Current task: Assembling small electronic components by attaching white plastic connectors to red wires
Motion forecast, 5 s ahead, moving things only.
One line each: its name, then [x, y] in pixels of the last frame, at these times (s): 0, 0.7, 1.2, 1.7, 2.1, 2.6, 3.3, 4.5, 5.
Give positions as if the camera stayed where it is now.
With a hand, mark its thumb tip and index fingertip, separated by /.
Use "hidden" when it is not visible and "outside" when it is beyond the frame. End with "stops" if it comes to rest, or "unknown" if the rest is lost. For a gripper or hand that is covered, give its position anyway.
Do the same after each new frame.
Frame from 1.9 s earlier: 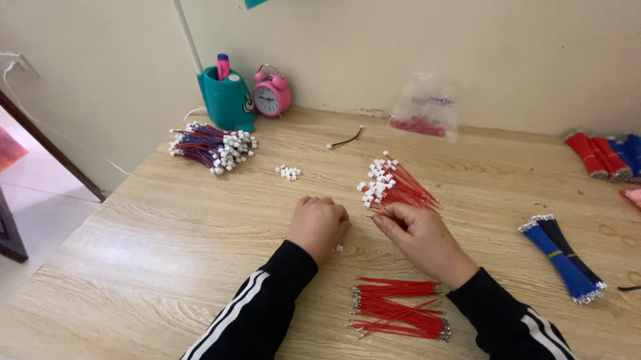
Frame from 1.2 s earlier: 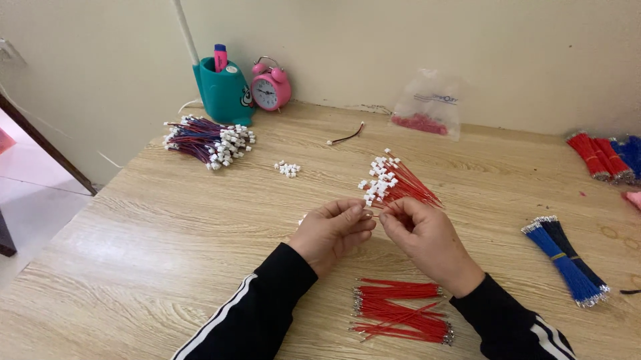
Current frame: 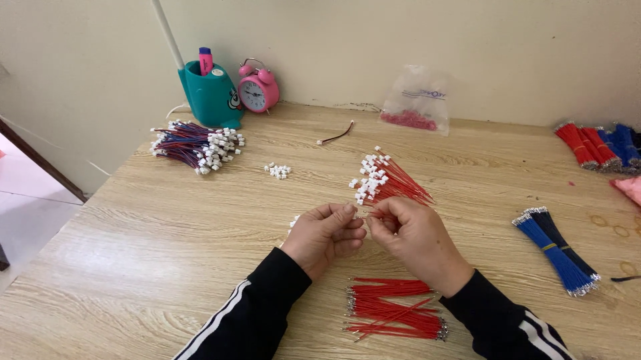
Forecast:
white plastic connector: [356, 210] [358, 215] [360, 218] [368, 207] [368, 207] [368, 207] [368, 207] [368, 207] hidden
single red wire: [369, 215] [369, 218] [368, 220] [386, 218] hidden hidden hidden hidden hidden
left hand: [351, 205]/[356, 212] [352, 208]/[356, 213] [359, 213]/[360, 217] [341, 241]/[338, 228] [341, 251]/[337, 244] [359, 222]/[358, 207] [355, 214]/[359, 210] [347, 204]/[354, 213] [354, 206]/[358, 214]
right hand: [369, 222]/[372, 223] [370, 222]/[372, 221] [367, 225]/[367, 224] [391, 196]/[384, 196] [377, 205]/[375, 207] [366, 221]/[362, 222] [373, 218]/[369, 215] [366, 218]/[368, 221] [364, 220]/[364, 219]

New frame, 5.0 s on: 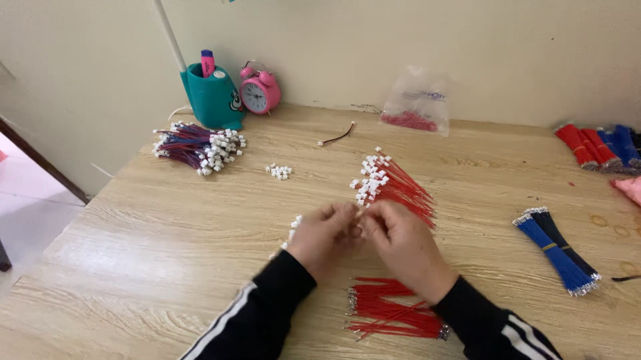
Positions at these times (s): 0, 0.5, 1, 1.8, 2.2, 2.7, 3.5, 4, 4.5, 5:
single red wire: [365, 212] [374, 222] [374, 222] hidden hidden hidden hidden hidden hidden hidden
single red wire: hidden hidden hidden [368, 213] [368, 212] [366, 214] [364, 217] [364, 217] [364, 219] [376, 224]
left hand: [355, 206]/[359, 214] [334, 228]/[330, 222] [354, 255]/[353, 239] [355, 216]/[352, 214] [349, 213]/[352, 203] [355, 220]/[359, 207] [355, 218]/[357, 203] [353, 217]/[356, 203] [357, 220]/[359, 206] [351, 221]/[355, 203]
right hand: [365, 220]/[365, 220] [383, 204]/[373, 200] [373, 210]/[369, 210] [368, 215]/[362, 220] [370, 217]/[367, 223] [371, 221]/[371, 227] [369, 221]/[370, 226] [369, 221]/[371, 224] [366, 225]/[368, 228] [379, 228]/[374, 218]

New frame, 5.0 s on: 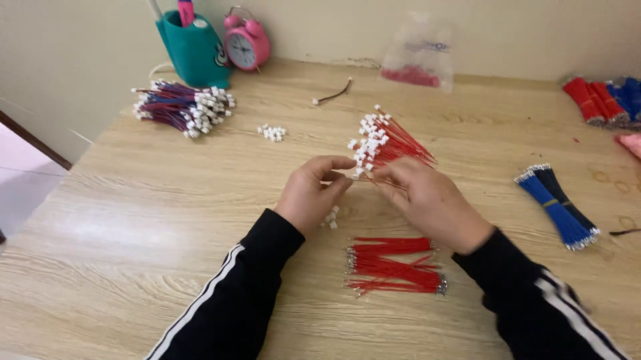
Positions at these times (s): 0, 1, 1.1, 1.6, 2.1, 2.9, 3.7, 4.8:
single red wire: [377, 182] [389, 194] [389, 194] [389, 194] [389, 194] [389, 194] hidden hidden
small bunch of red wires: [392, 244] [384, 223] [384, 222] [395, 208] [391, 215] [426, 167] [382, 182] [391, 179]
left hand: [349, 182]/[353, 162] [368, 232]/[362, 198] [371, 232]/[365, 193] [368, 236]/[377, 196] [364, 232]/[366, 202] [381, 265]/[377, 237] [346, 149]/[341, 118] [361, 179]/[361, 182]
right hand: [379, 188]/[373, 177] [392, 225]/[389, 223] [393, 226]/[383, 219] [396, 211]/[405, 226] [388, 218]/[378, 216] [424, 180]/[411, 173] [385, 187]/[380, 191] [376, 186]/[378, 186]

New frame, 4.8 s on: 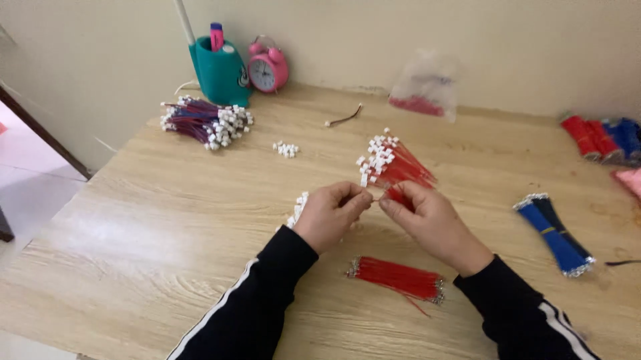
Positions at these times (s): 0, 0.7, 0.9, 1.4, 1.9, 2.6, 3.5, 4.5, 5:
small bunch of red wires: [397, 196] [398, 193] [395, 195] [395, 196] [397, 195] [394, 200] [410, 175] [443, 156] [392, 192]
single red wire: hidden hidden hidden [381, 201] [382, 201] [382, 202] [402, 195] [402, 195] hidden
single red wire: hidden hidden hidden hidden hidden hidden hidden [379, 208] [381, 234]
left hand: [368, 196]/[368, 199] [347, 216]/[347, 200] [353, 225]/[352, 212] [367, 204]/[367, 192] [362, 199]/[365, 191] [366, 203]/[369, 194] [356, 222]/[349, 206] [366, 199]/[366, 199] [378, 199]/[379, 191]
right hand: [382, 203]/[383, 203] [389, 198]/[386, 198] [388, 201]/[385, 201] [386, 202]/[383, 205] [387, 206]/[386, 209] [384, 207]/[389, 207] [406, 172]/[396, 177] [439, 156]/[426, 160] [383, 195]/[381, 205]

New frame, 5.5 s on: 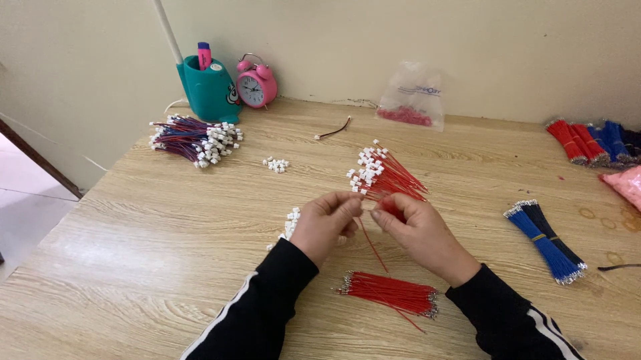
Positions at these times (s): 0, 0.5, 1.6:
single red wire: [372, 245] [374, 207] [372, 208]
right hand: [373, 213]/[371, 212] [385, 214]/[383, 210] [380, 211]/[388, 223]

